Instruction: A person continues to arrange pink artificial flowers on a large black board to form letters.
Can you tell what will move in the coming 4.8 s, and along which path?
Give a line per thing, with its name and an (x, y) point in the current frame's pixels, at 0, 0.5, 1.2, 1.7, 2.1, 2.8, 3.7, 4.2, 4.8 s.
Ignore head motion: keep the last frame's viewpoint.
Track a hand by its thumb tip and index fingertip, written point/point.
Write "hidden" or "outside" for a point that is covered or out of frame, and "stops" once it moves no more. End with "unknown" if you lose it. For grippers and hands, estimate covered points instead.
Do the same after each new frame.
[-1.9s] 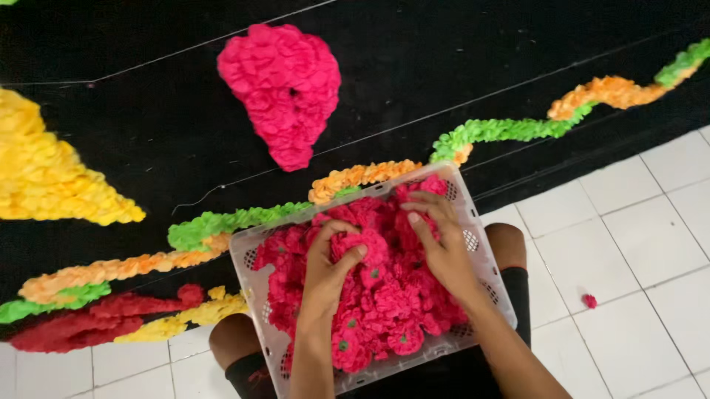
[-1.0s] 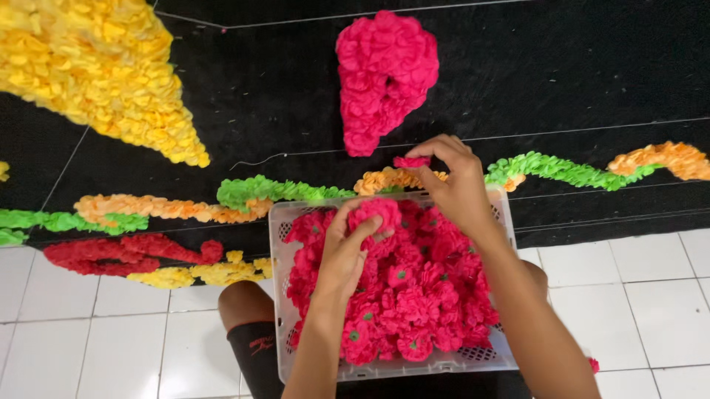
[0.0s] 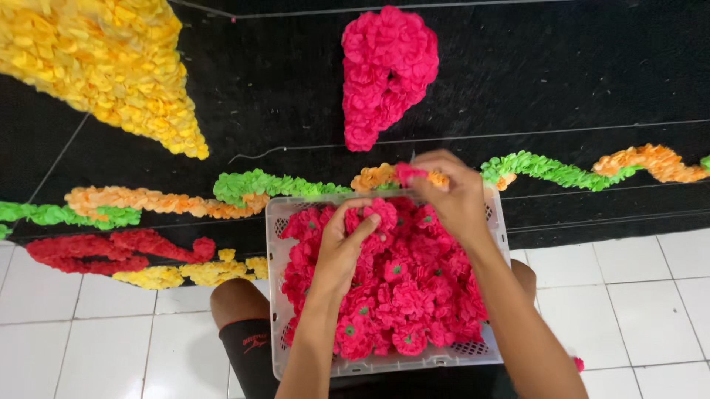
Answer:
pink artificial flower: (408, 174) (405, 135) (404, 130) hidden hidden hidden hidden hidden hidden
pink artificial flower: (377, 215) (388, 218) (398, 155) (399, 133) (396, 132) hidden hidden hidden hidden
pink artificial flower: hidden hidden (371, 217) (376, 214) (397, 190) (406, 119) (399, 132) stops
pink artificial flower: hidden hidden hidden hidden hidden hidden (477, 198) (452, 149) (456, 128)
pink artificial flower: hidden hidden hidden hidden hidden hidden hidden (404, 237) (401, 205)
left hand: (378, 221)/(373, 206) (386, 225)/(379, 209) (359, 210)/(365, 206) (382, 223)/(374, 205) (394, 209)/(378, 171) (403, 193)/(404, 154) (418, 295)/(411, 264) (409, 253)/(394, 223) (413, 224)/(409, 205)
right hand: (406, 187)/(410, 177) (406, 142)/(405, 135) (399, 160)/(406, 157) (400, 136)/(411, 131) (401, 199)/(400, 190) (395, 132)/(399, 124) (474, 205)/(473, 199) (451, 153)/(450, 157) (458, 130)/(464, 135)

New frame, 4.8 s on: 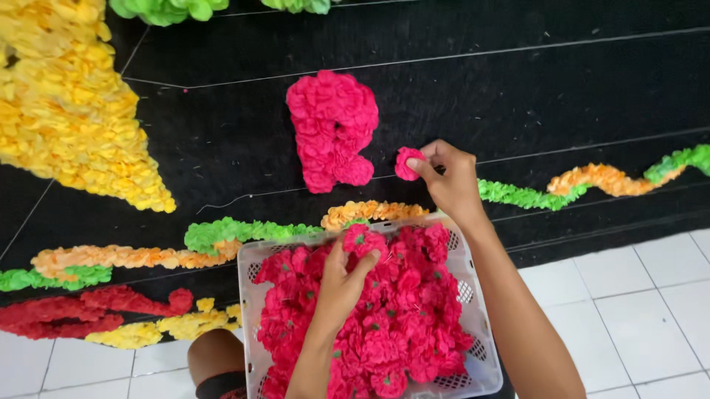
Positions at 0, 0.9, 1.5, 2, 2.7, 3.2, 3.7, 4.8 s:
pink artificial flower: (359, 239) (404, 202) (395, 178) (395, 168) (385, 169) (390, 171) (390, 171) hidden
pink artificial flower: hidden (370, 236) (367, 226) (367, 225) (384, 231) (421, 151) (399, 159) (393, 160)
left hand: (377, 256)/(373, 238) (385, 248)/(379, 229) (380, 237)/(376, 224) (376, 236)/(369, 222) (391, 244)/(387, 230) (399, 233)/(403, 178) (389, 220)/(400, 186) (373, 261)/(369, 248)
right hand: (410, 165)/(416, 168) (419, 202)/(421, 198) (405, 181)/(399, 173) (410, 174)/(415, 162) (399, 173)/(400, 166) (414, 165)/(417, 148) (402, 175)/(397, 172) (395, 163)/(395, 161)

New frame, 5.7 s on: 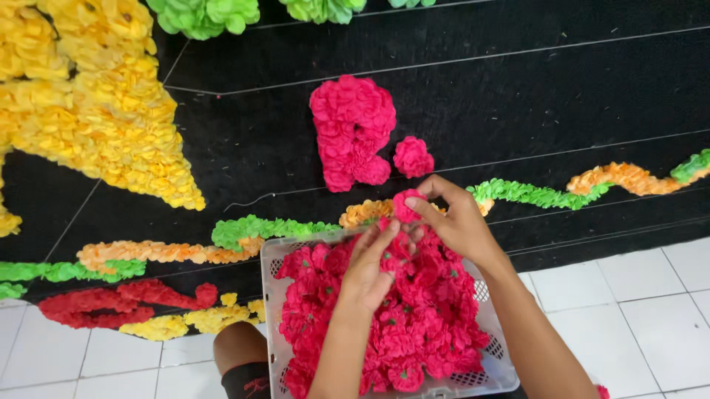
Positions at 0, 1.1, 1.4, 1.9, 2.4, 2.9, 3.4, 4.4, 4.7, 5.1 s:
pink artificial flower: (408, 205) (412, 149) (416, 150) hidden hidden hidden hidden hidden hidden hidden
pink artificial flower: (395, 250) (393, 211) (411, 209) (415, 148) (415, 139) hidden hidden hidden hidden hidden
pink artificial flower: hidden hidden hidden (383, 234) (403, 220) (423, 144) (419, 129) hidden hidden hidden
pink artificial flower: hidden hidden hidden hidden hidden (380, 223) (388, 206) (419, 123) stops
pink artificial flower: hidden hidden hidden hidden hidden hidden hidden hidden (402, 241) (399, 213)
left hand: (403, 230)/(401, 227) (397, 225)/(387, 211) (410, 219)/(397, 202) (382, 245)/(376, 227) (399, 228)/(388, 221) (384, 245)/(372, 221) (389, 220)/(385, 212) (408, 293)/(412, 288) (400, 251)/(400, 241) (386, 225)/(391, 213)
right hand: (407, 210)/(411, 208) (416, 154)/(426, 151) (404, 226)/(408, 215) (421, 161)/(423, 156) (423, 146)/(435, 142) (425, 155)/(426, 149) (421, 133)/(425, 134) (422, 125)/(425, 127) (443, 120)/(446, 124) (399, 235)/(394, 196)

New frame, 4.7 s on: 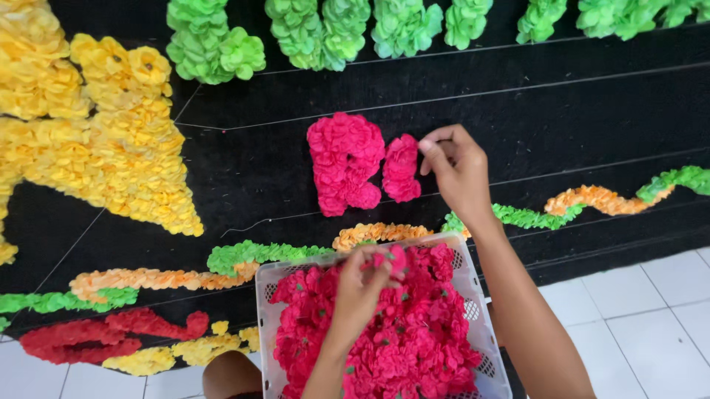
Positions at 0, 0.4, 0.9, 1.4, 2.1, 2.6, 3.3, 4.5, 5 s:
pink artificial flower: (393, 260) (388, 234) (410, 163) (407, 135) (410, 135) (410, 135) (410, 135) hidden hidden
pink artificial flower: hidden hidden hidden (395, 305) (392, 271) (427, 165) (437, 156) (421, 124) (417, 125)
pink artificial flower: hidden hidden hidden hidden hidden (364, 260) hidden hidden (405, 184)
left hand: (390, 270)/(390, 260) (377, 246)/(381, 234) (420, 349)/(407, 312) (410, 305)/(405, 305) (376, 276)/(380, 274) (365, 266)/(363, 258) (398, 210)/(408, 155) (396, 209)/(399, 158) (395, 204)/(391, 160)
right hand: (424, 148)/(427, 151) (389, 254)/(383, 218) (414, 173)/(418, 171) (410, 144)/(429, 142) (395, 279)/(396, 275) (427, 175)/(434, 160) (429, 165)/(433, 156) (413, 127)/(421, 126) (396, 208)/(407, 194)

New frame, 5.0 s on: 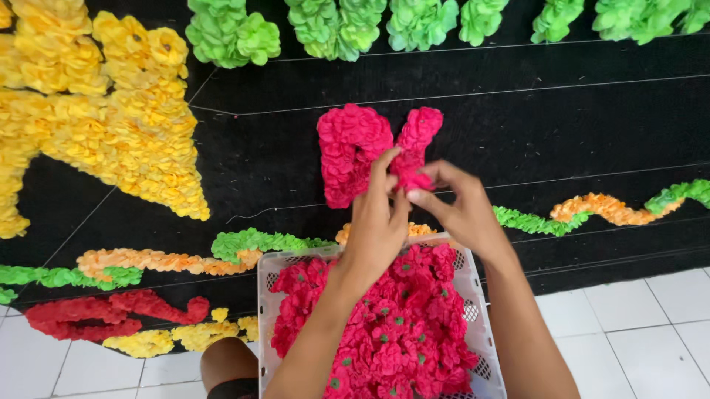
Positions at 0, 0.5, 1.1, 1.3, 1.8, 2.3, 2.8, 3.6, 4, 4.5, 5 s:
white plastic basket of pink flowers: (375, 330) (375, 330) (375, 330) (375, 330) (375, 330) (375, 330) (375, 330) (371, 333) (376, 332) (420, 340) (468, 348)
pink artificial flower: (413, 180) (446, 157) (441, 110) stops
pink artificial flower: hidden hidden hidden hidden (408, 258) (423, 202) (426, 188) hidden hidden hidden hidden
pink artificial flower: hidden hidden hidden hidden (391, 297) (395, 259) (411, 233) (433, 182) stops
left hand: (402, 197)/(400, 154) (440, 261)/(439, 246) (412, 305)/(408, 304) (408, 292)/(402, 295) (393, 279)/(394, 287) (397, 274)/(396, 264) (411, 246)/(407, 226) (290, 357)/(273, 343) (288, 382)/(283, 366) unknown
right hand: (403, 203)/(414, 189) (448, 160)/(454, 162) (439, 117)/(451, 130) (442, 121)/(461, 145) (413, 261)/(409, 263) (427, 207)/(430, 201) (417, 234)/(425, 227) (434, 189)/(448, 188) (542, 288)/(543, 287) (623, 368)/(612, 387) (673, 320)/(652, 320)

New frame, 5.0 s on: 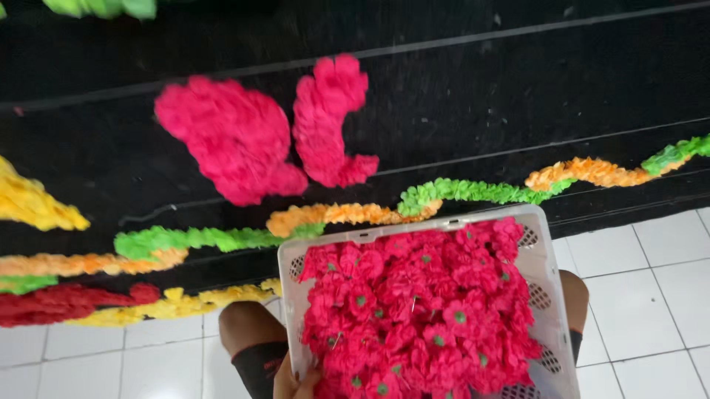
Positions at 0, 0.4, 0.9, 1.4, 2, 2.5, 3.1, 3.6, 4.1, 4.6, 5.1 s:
white plastic basket of pink flowers: (424, 327) (406, 297) (406, 311) stops
pink artificial flower: hidden hidden hidden (371, 216) (362, 161) (360, 160) (360, 160) hidden hidden hidden hidden
pink artificial flower: hidden hidden hidden (358, 310) (326, 255) (356, 253) (362, 196) (364, 170) (373, 142) (365, 153) (362, 148)
pink artificial flower: hidden hidden hidden hidden hidden hidden (348, 223) (357, 222) (352, 214) (369, 203) (370, 182)
pink artificial flower: hidden hidden hidden hidden hidden hidden (355, 252) (358, 251) (349, 245) (361, 234) (343, 233)
left hand: (319, 397)/(314, 371) (312, 358)/(310, 335) (362, 345)/(353, 310) (370, 306)/(371, 287) (341, 244)/(350, 248) (355, 229)/(363, 235) (346, 233)/(348, 226) (357, 240)/(349, 223) (352, 232)/(341, 215) (365, 221)/(351, 207) (361, 224)/(348, 194)
right hand: (647, 295)/(624, 292) (497, 282)/(498, 264) (427, 268)/(401, 246) (375, 221)/(374, 216) (368, 172)/(387, 167) (367, 248)/(360, 246) (366, 201)/(368, 192) (365, 179)/(371, 168) (379, 146)/(381, 143) (362, 152)/(373, 148) (375, 193)/(380, 186)

